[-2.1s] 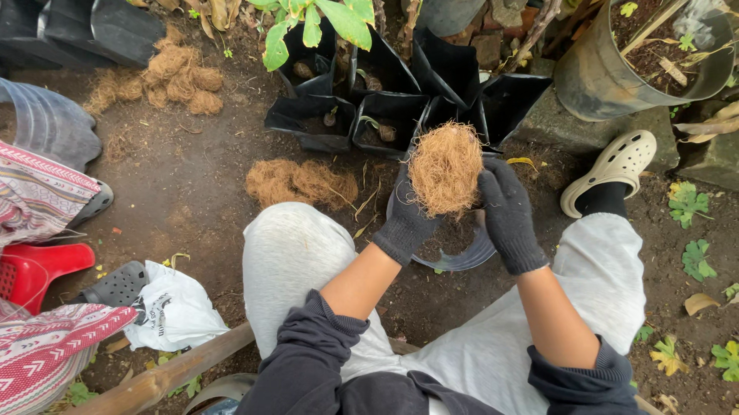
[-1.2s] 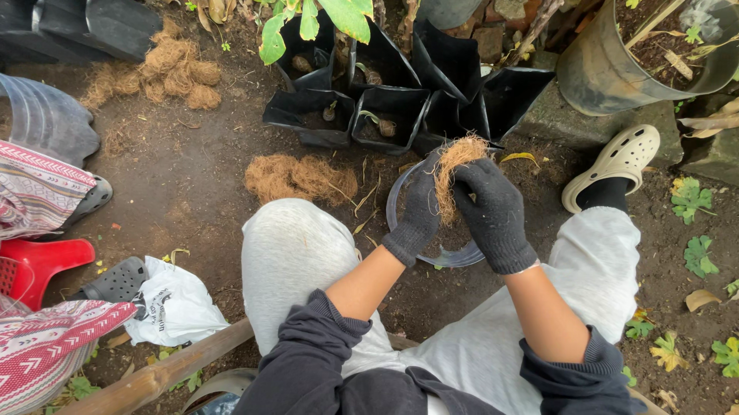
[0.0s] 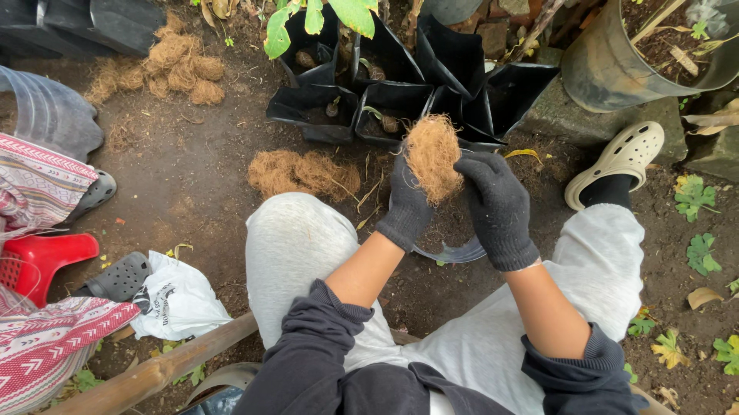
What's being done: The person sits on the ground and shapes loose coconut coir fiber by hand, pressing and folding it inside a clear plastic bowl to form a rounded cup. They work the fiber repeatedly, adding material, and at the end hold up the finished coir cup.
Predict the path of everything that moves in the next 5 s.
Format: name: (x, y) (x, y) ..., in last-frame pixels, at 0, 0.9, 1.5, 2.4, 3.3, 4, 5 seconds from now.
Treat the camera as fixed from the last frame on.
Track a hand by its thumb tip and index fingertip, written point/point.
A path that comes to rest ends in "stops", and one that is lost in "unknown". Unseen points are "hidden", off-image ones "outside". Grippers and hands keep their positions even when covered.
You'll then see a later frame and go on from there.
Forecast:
coconut coir fiber cup: (433, 157) (444, 163) (450, 161) (445, 167) (448, 171) (473, 174) (468, 176)
left hand: (411, 148)/(431, 135) (427, 164)/(430, 161) (433, 151)/(444, 137) (432, 160)/(444, 155) (441, 161)/(451, 153) (474, 190)/(470, 150) (461, 155)/(471, 135)
right hand: (462, 179)/(457, 165) (437, 188)/(436, 168) (447, 177)/(446, 163) (445, 180)/(441, 167) (456, 186)/(443, 176) (524, 157)/(521, 142) (489, 182)/(488, 140)

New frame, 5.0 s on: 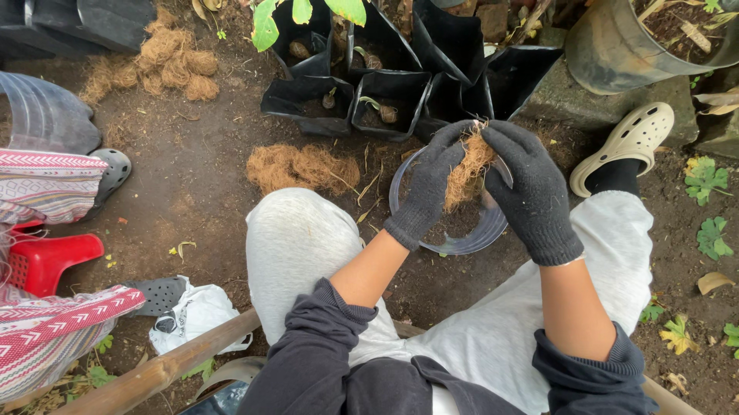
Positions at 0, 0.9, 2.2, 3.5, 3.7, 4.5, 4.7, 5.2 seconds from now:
coconut coir fiber cup: (468, 168) (464, 183) (465, 160) (475, 157) (468, 162) (461, 172) (461, 167) (457, 158)
left hand: (460, 147)/(470, 126) (441, 144)/(471, 138) (437, 147)/(456, 139) (423, 141)/(446, 104) (413, 130)/(459, 113) (434, 149)/(451, 143) (428, 146)/(446, 140) (427, 137)/(460, 137)
right hand: (489, 174)/(487, 131) (487, 169)/(493, 148) (497, 158)/(499, 138) (507, 146)/(511, 134) (494, 150)/(497, 136) (486, 162)/(492, 141) (523, 146)/(523, 132) (459, 180)/(460, 171)

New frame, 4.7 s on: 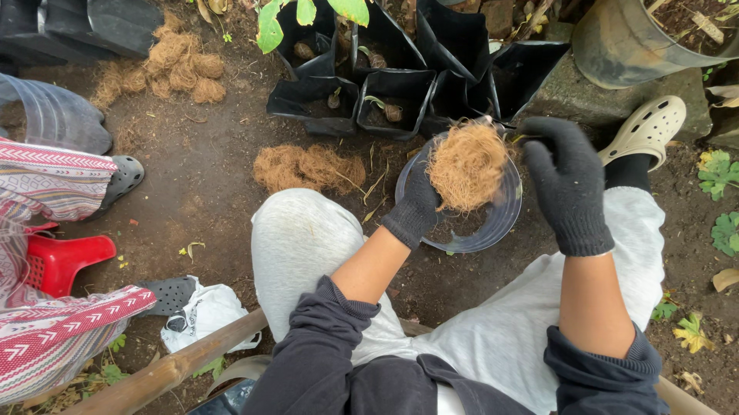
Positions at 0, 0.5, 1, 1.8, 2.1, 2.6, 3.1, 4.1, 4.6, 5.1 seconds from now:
coconut coir fiber cup: (468, 166) (464, 157) (450, 159) (429, 99) (473, 88) (473, 107) (464, 110) (505, 134) (516, 137) (521, 135)
left hand: (435, 146)/(453, 139) (433, 137)/(466, 136) (433, 154)/(445, 148) (388, 69)/(411, 69) (427, 58)/(454, 59) (445, 78)/(460, 85) (434, 86)/(452, 93) (480, 118)/(492, 130) (484, 124)/(496, 135) (485, 125)/(496, 136)
right hand: (530, 143)/(530, 129) (466, 178)/(467, 169) (442, 182)/(440, 158) (475, 148)/(472, 143) (418, 175)/(425, 154) (410, 180)/(416, 164) (412, 193)/(417, 180) (412, 186)/(416, 171) (452, 186)/(460, 175) (422, 190)/(428, 182)

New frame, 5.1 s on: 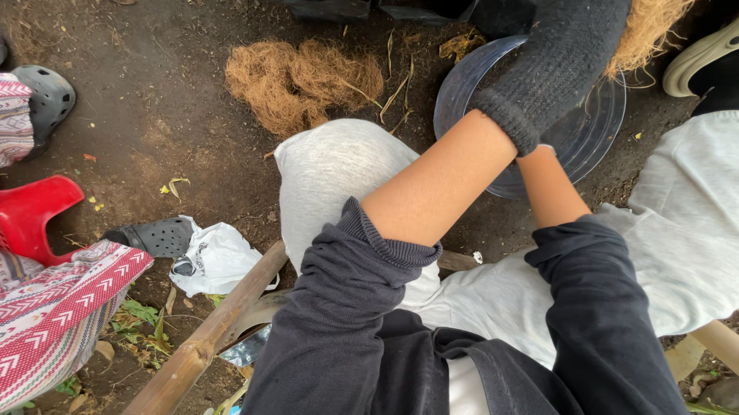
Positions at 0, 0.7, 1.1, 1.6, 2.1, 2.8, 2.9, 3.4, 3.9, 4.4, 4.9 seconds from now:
coconut coir fiber cup: (647, 29) (649, 40) (615, 40) (587, 36) (583, 37) (590, 37) (589, 35) (602, 41) (617, 46) (617, 50) (623, 53)
left hand: (592, 9)/(600, 27) (576, 30)/(584, 46) (561, 6)/(573, 22) outside outside/(568, 12) (529, 42)/(537, 56) (527, 42)/(535, 56) (540, 38)/(546, 53) (552, 37)/(557, 49) (554, 40)/(558, 51) (557, 42)/(561, 51)
right hand: (466, 104)/(473, 90) (493, 93)/(507, 86) (658, 44)/(658, 30) (693, 68)/(709, 39) (490, 101)/(490, 74) (446, 100)/(447, 62) (439, 105)/(439, 66) (469, 101)/(479, 65) (473, 123)/(471, 90) (470, 125)/(474, 85) (471, 116)/(478, 82)

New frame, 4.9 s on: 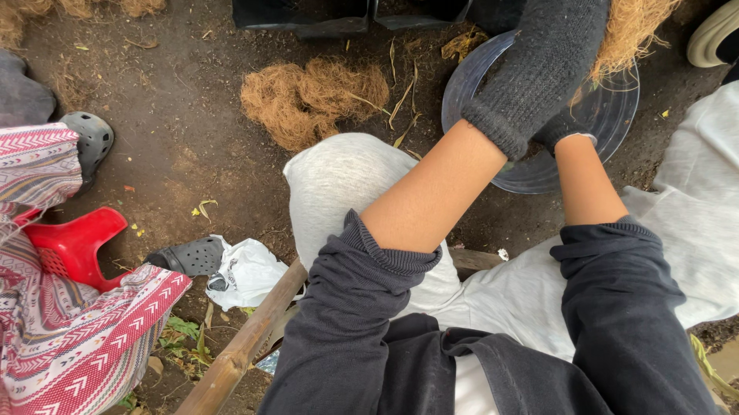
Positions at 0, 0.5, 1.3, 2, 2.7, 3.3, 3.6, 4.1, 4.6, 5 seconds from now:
coconut coir fiber cup: (634, 31) (626, 33) (614, 29) outside (620, 46) (616, 48) outside (606, 11) outside outside
left hand: (560, 29)/(567, 37) (557, 28)/(565, 36) (550, 23)/(558, 30) outside (557, 12)/(570, 18) (557, 10)/(577, 14) outside outside outside outside
right hand: (481, 112)/(485, 78) (484, 110)/(488, 82) (455, 141)/(455, 124) (505, 144)/(502, 137) (694, 81)/(719, 41) (696, 80)/(715, 53) (621, 149)/(624, 88) (626, 110)/(635, 56) (626, 121)/(612, 95) (619, 136)/(610, 96)

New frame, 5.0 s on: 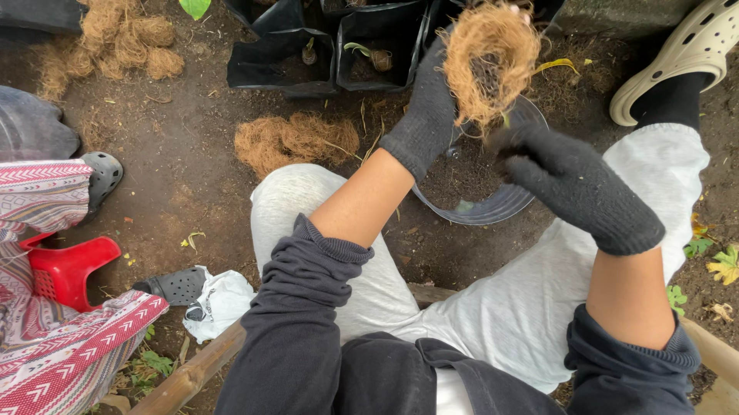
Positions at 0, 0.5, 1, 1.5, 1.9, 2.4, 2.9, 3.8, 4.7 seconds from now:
coconut coir fiber cup: (490, 62) (452, 44) (464, 51) (468, 59) (465, 60) (466, 62) (468, 63) (470, 68) (470, 17)
left hand: (444, 36)/(472, 28) (398, 25)/(429, 12) (414, 26)/(447, 18) (421, 30)/(454, 22) (419, 31)/(451, 23) (420, 28)/(452, 22) (424, 30)/(455, 23) (425, 28)/(454, 21) (422, 6)/outside
right hand: (509, 171)/(499, 140) (498, 172)/(512, 162) (500, 175)/(496, 151) (502, 171)/(538, 173) (524, 150)/(530, 170) (517, 148)/(508, 126) (501, 171)/(505, 143) (510, 154)/(507, 143) outside

